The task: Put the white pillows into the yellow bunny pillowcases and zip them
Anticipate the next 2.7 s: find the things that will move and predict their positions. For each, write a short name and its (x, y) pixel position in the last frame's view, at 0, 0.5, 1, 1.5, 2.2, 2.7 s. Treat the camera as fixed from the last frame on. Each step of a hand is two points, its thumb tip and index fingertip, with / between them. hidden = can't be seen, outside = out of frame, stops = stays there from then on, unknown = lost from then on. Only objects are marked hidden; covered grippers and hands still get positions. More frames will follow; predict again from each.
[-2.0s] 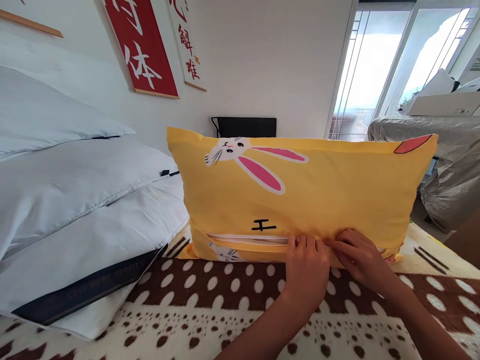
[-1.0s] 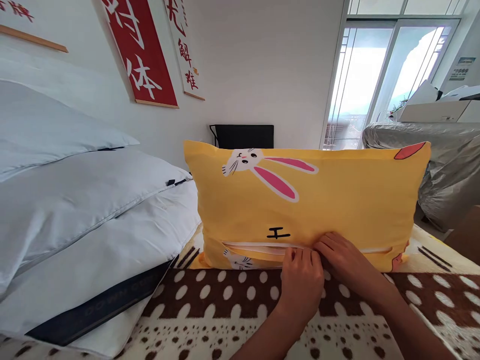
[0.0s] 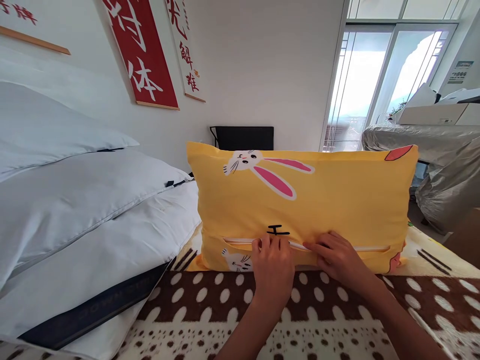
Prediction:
left hand: (283, 245)/(285, 250) (275, 248)/(280, 254) (262, 239)/(264, 242) (246, 238)/(247, 242) (221, 243)/(220, 249) (216, 247)/(219, 243)
right hand: (322, 251)/(305, 246) (305, 249)/(297, 248) (281, 244)/(275, 244) (276, 250)/(263, 244) (276, 256)/(264, 253) (276, 262)/(265, 260)

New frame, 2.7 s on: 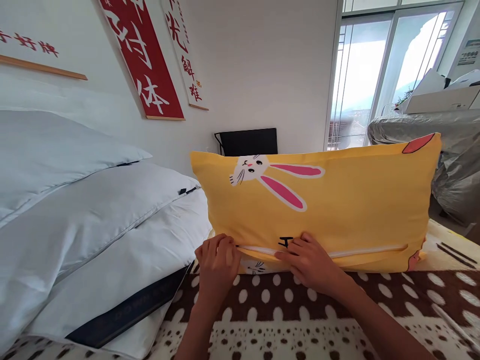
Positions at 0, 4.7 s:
pillow in yellow bunny pillowcase: (315, 210) (325, 291)
left hand: (232, 248)/(235, 244) (245, 276)/(248, 257)
right hand: (290, 260)/(279, 259) (362, 260)/(351, 231)

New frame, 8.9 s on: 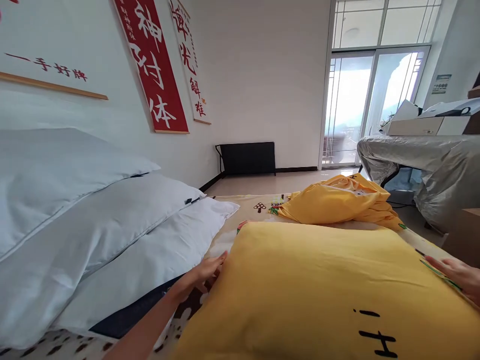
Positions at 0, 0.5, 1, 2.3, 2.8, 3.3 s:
pillow in yellow bunny pillowcase: (326, 295) (315, 288) (303, 286) (299, 280) (284, 279) (290, 279)
left hand: (230, 251)/(226, 266) (208, 241)/(206, 260) (208, 257)/(209, 255) (269, 219)/(269, 220) (263, 227)/(260, 237) (224, 240)/(218, 256)

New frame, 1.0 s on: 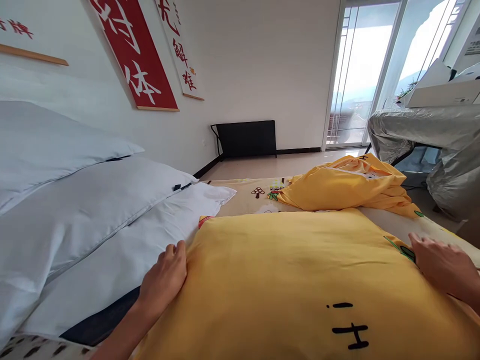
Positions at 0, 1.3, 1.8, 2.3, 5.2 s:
pillow in yellow bunny pillowcase: (304, 288) (298, 276) (282, 273) (289, 270) (291, 294)
left hand: (192, 254)/(196, 249) (266, 207)/(265, 208) (258, 216)/(256, 225) (217, 229)/(211, 246) unknown
right hand: (400, 236)/(391, 236) (308, 208)/(306, 210) (301, 217)/(305, 226) (354, 222)/(358, 227) (363, 275)/(347, 252)

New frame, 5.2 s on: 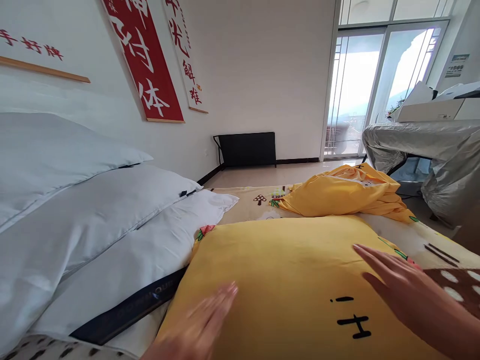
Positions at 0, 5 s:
right hand: (362, 269)/(347, 250) (329, 187)/(330, 194)

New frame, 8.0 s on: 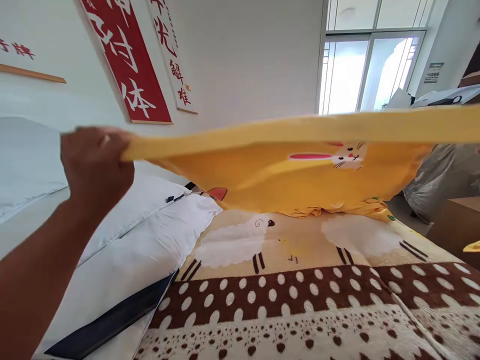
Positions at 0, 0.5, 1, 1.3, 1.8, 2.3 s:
empty yellow bunny pillowcase: (300, 160) (315, 290) (307, 291) (307, 291) (302, 272) (300, 293)
left hand: (131, 152)/(135, 141) (139, 357)/(176, 335) (214, 354)/(248, 315) (273, 238)/(273, 232) (262, 236)/(264, 227) (238, 241)/(235, 233)

